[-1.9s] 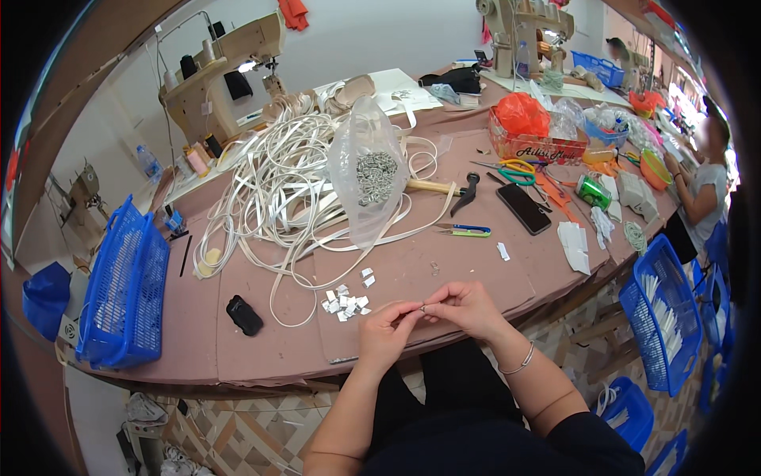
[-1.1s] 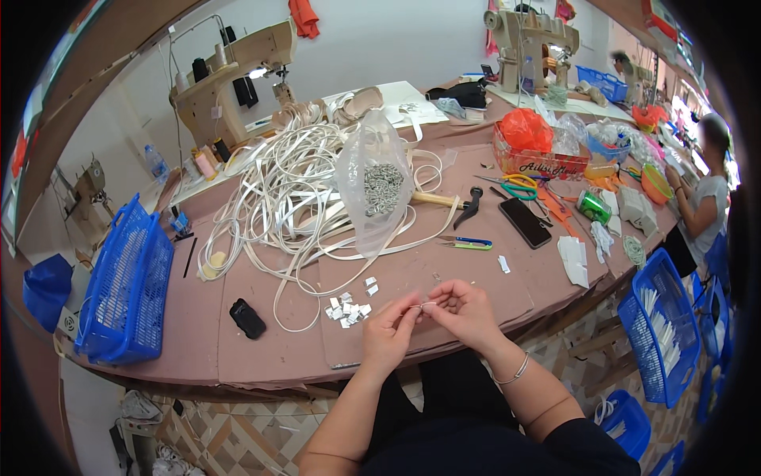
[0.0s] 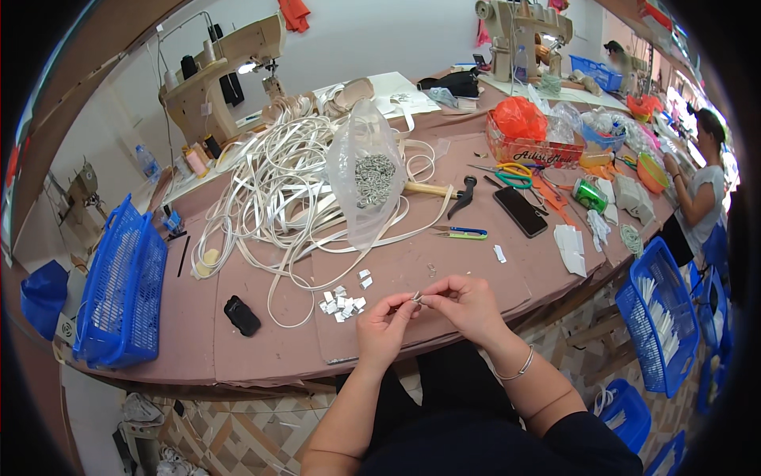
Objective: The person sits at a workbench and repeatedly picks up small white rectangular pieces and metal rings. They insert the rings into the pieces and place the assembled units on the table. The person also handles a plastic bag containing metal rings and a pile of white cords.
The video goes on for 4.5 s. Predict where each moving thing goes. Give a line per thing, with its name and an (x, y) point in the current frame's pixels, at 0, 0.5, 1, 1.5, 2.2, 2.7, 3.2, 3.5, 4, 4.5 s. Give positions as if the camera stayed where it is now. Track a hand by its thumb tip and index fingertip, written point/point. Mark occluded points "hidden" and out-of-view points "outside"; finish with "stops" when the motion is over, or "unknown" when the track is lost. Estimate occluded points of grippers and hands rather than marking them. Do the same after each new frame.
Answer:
left hand: (412, 303)/(413, 296) (414, 306)/(418, 299) (415, 307)/(416, 302) (416, 307)/(415, 303) (410, 316)/(416, 310) (413, 306)/(411, 296) (411, 303)/(409, 300) (410, 304)/(409, 297) (409, 311)/(408, 306) (402, 316)/(403, 306)

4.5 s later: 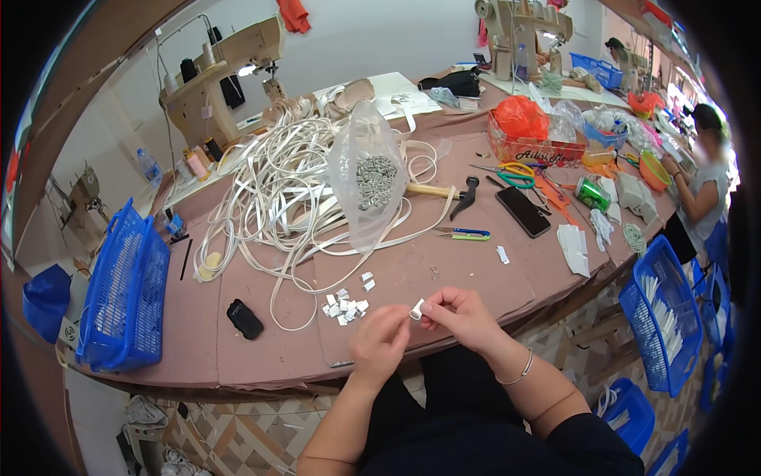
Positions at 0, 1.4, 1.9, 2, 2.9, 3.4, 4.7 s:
small white strap piece with metal ring: (417, 309) (367, 314) stops
small white strap piece: (502, 253) (500, 251) (497, 260) (500, 258) (428, 303) (425, 315) (418, 299)
small metal ring: (434, 275) (434, 275) (432, 285) (431, 287) (427, 304) (423, 315) (409, 301)
left hand: (406, 319)/(407, 309) (421, 293)/(421, 284) (435, 282)/(438, 277) (436, 281)/(438, 275) (429, 308)/(430, 294) (425, 319)/(426, 310) (415, 307)/(415, 297)
right hand: (426, 306)/(422, 311) (499, 259)/(503, 252) (502, 260)/(504, 256) (502, 261)/(505, 256) (438, 304)/(439, 297) (437, 313)/(435, 309) (429, 305)/(427, 299)

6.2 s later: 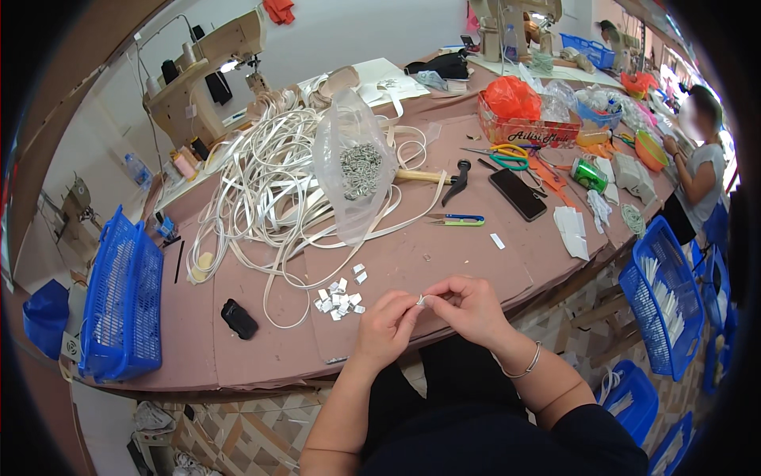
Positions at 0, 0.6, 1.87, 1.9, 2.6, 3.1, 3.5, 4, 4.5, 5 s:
small white strap piece: (497, 240) (497, 240) (497, 240) (497, 240) (497, 240) (497, 240) (497, 240) (495, 237) (486, 246) (444, 270)
small metal ring: (420, 301) hidden hidden hidden hidden (409, 313) hidden hidden hidden hidden
small metal ring: (427, 257) (427, 257) (427, 257) (427, 257) (427, 257) (427, 257) (427, 257) (427, 257) (431, 264) (435, 272)
left hand: (417, 307)/(418, 302) (416, 313)/(415, 312) (415, 315)/(415, 312) (415, 316)/(415, 312) (414, 315)/(411, 305) (411, 318)/(410, 302) (402, 311)/(402, 308) (382, 287)/(374, 274) (423, 263)/(426, 254) (431, 276)/(430, 264)
right hand: (431, 299)/(429, 297) (426, 307)/(423, 306) (427, 309)/(430, 310) (426, 309)/(429, 310) (432, 301)/(430, 295) (431, 305)/(426, 306) (430, 309)/(430, 307) (496, 246)/(500, 235) (484, 249)/(486, 245) (442, 274)/(448, 268)

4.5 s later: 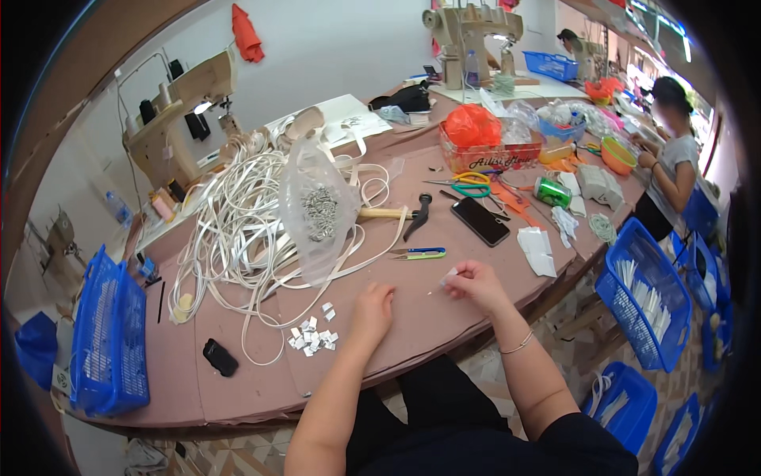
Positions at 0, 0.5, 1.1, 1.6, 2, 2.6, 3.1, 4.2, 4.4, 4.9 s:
small white strap piece: (449, 277) (405, 305) (404, 314) (393, 320) (389, 320) (376, 317) (382, 326) (376, 332) stops
small metal ring: (395, 299) (400, 306) (399, 318) (391, 322) (389, 322) (383, 318) (388, 327) hidden hidden hidden
left hand: (391, 297)/(394, 289) (395, 311)/(395, 298) (399, 326)/(397, 312) (392, 328)/(387, 315) (387, 325)/(384, 313) (382, 322)/(384, 313) (385, 331)/(386, 322) stops
right hand: (448, 280)/(450, 276) (405, 308)/(411, 302) (408, 314)/(407, 310) (403, 317)/(397, 317) (401, 317)/(395, 318) (394, 321)/(390, 317) (397, 324)/(395, 321) (394, 331)/(393, 329) stops

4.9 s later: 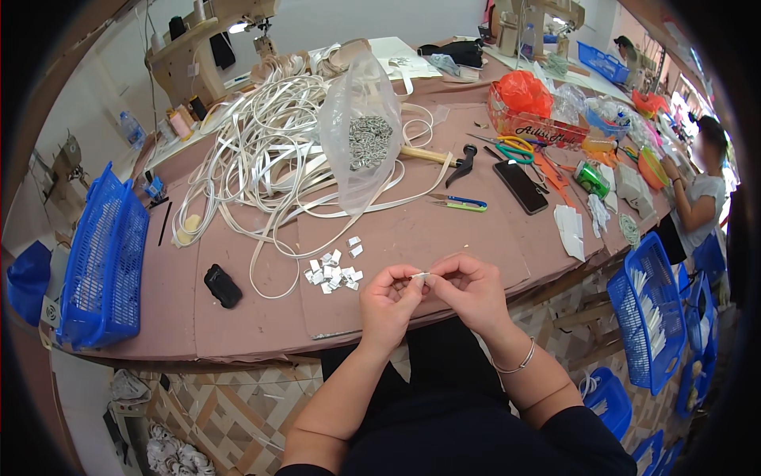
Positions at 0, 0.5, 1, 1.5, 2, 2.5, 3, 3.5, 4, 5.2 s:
bunch of white pieces with rings: (333, 273) (333, 273) (333, 273) (333, 273) (333, 273) (333, 273) (347, 254) (394, 242) (446, 228) (475, 227)
left hand: (420, 279)/(418, 272) (413, 289)/(421, 278) (417, 283)/(418, 274) (415, 285)/(421, 288) (418, 293)/(421, 296) (338, 291)/(336, 287) (359, 273)/(345, 237) (371, 250)/(364, 246) (452, 230)/(448, 230) (352, 298)/(347, 284)
right hand: (433, 278)/(432, 276) (438, 271)/(430, 275) (434, 275)/(429, 277) (434, 280)/(430, 281) (427, 288)/(424, 292) (386, 267)/(392, 248) (345, 257)/(345, 229) (425, 265)/(426, 253) (457, 226)/(435, 224) (472, 220)/(462, 235)

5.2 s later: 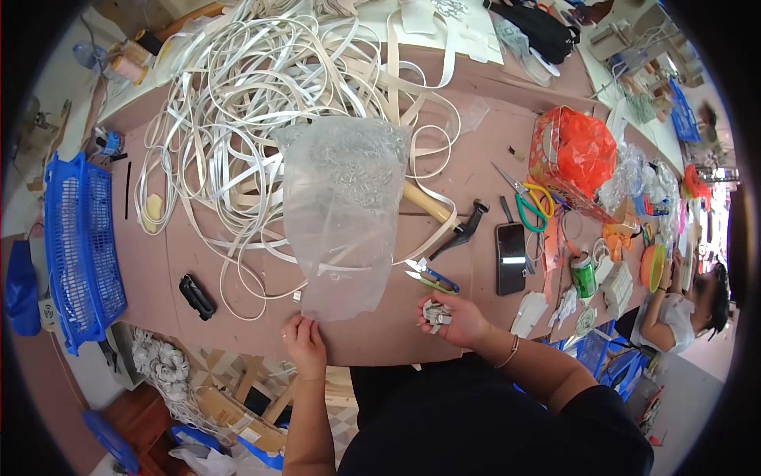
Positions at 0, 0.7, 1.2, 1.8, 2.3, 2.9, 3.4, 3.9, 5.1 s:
bunch of white pieces with rings: (436, 314) (461, 289) (434, 287) (502, 28) outside outside stops
folded white piece with ring: (297, 295) (297, 295) (297, 295) (297, 295) hidden hidden (298, 322) hidden outside
left hand: (312, 323)/(309, 314) (421, 269)/(425, 257) (451, 322)/(456, 315) (322, 313)/(301, 299) (313, 300)/(301, 295) (314, 300)/(292, 297) (314, 317)/(303, 317) (376, 312)/(355, 295) (334, 269)/(314, 261)
right hand: (440, 293)/(424, 305) (471, 266)/(450, 276) (441, 271)/(425, 280) (504, 24)/(492, 23) outside outside (416, 288)/(411, 288) (466, 171)/(459, 175) outside

